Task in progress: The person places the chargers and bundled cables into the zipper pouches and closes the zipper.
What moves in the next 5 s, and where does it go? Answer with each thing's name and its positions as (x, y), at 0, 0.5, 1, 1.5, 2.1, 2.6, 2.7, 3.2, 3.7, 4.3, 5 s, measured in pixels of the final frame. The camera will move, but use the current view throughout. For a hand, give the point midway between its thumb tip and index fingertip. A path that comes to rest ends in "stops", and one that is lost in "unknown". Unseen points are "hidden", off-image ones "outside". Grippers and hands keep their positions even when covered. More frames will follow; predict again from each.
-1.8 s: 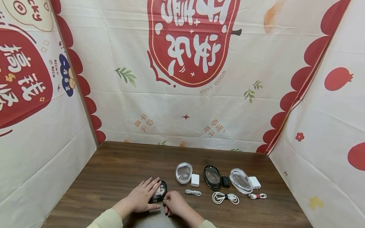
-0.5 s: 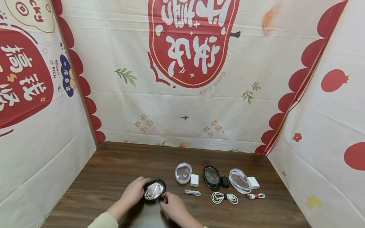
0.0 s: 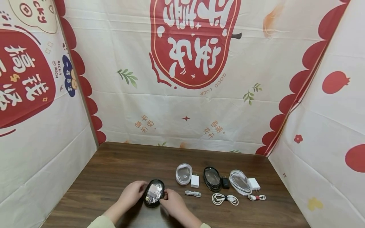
black zipper pouch with pink charger: (154, 193) (157, 191) (157, 191) (157, 191) (156, 189) (156, 189) (156, 188) (157, 182) (157, 174) (155, 170) (155, 170)
left hand: (152, 188) (153, 192) (152, 186) (157, 182) (154, 186) (154, 187) (153, 187) (154, 182) (155, 175) (154, 171) (151, 172)
right hand: (167, 197) (163, 195) (168, 194) (166, 207) (169, 201) (171, 195) (170, 195) (170, 188) (170, 180) (169, 175) (170, 178)

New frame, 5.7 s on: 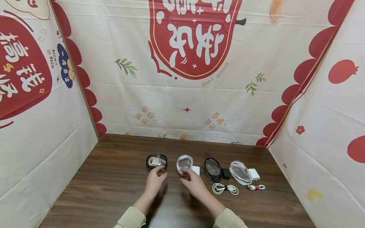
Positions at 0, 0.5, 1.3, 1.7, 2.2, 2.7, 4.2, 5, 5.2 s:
white-trimmed clear zipper pouch: (184, 165) (184, 165) (184, 165) (184, 165) (182, 165) (179, 167) (170, 184) stops
left hand: (172, 170) (184, 168) (187, 166) (186, 167) (183, 167) (178, 168) (170, 177) (174, 184) (173, 184)
right hand: (187, 175) (199, 173) (200, 168) (199, 168) (197, 171) (193, 169) (180, 184) stops

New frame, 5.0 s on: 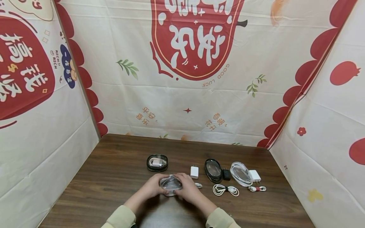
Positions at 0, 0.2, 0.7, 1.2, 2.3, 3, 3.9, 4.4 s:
left hand: (175, 185) (173, 184) (172, 181) (169, 177) (169, 171) stops
right hand: (180, 183) (180, 183) (185, 185) (180, 190) (173, 196) (189, 180) (201, 186) (203, 187)

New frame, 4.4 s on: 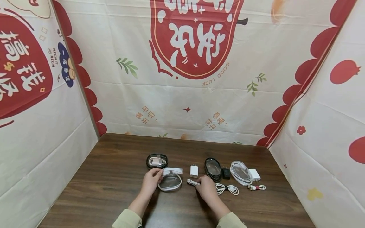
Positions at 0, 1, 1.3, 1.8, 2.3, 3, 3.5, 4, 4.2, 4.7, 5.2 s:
small bundled white cable: (194, 183) (181, 182) (180, 182) (177, 183) (175, 183) (173, 181) stops
right hand: (202, 186) (191, 182) (190, 182) (187, 182) (186, 183) (185, 182) (198, 173) (198, 172) (198, 172) (201, 175) (200, 179)

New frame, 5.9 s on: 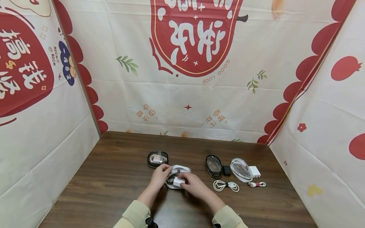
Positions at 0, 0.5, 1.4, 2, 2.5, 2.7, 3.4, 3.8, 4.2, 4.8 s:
right hand: (185, 182) (184, 182) (189, 182) (191, 174) (181, 178) (180, 179) (181, 184) (186, 177) (189, 175) (191, 177)

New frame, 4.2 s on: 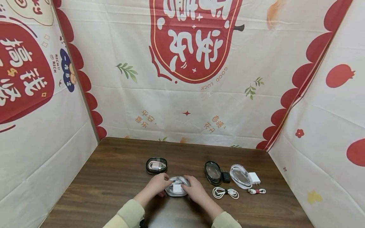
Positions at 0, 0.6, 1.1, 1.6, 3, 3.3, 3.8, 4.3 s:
left hand: (177, 181) (173, 176) (183, 185) (182, 194) (185, 193) (185, 194) (185, 191) (186, 189)
right hand: (188, 181) (191, 183) (190, 185) (190, 187) (191, 192) (190, 199) (193, 194) (194, 186)

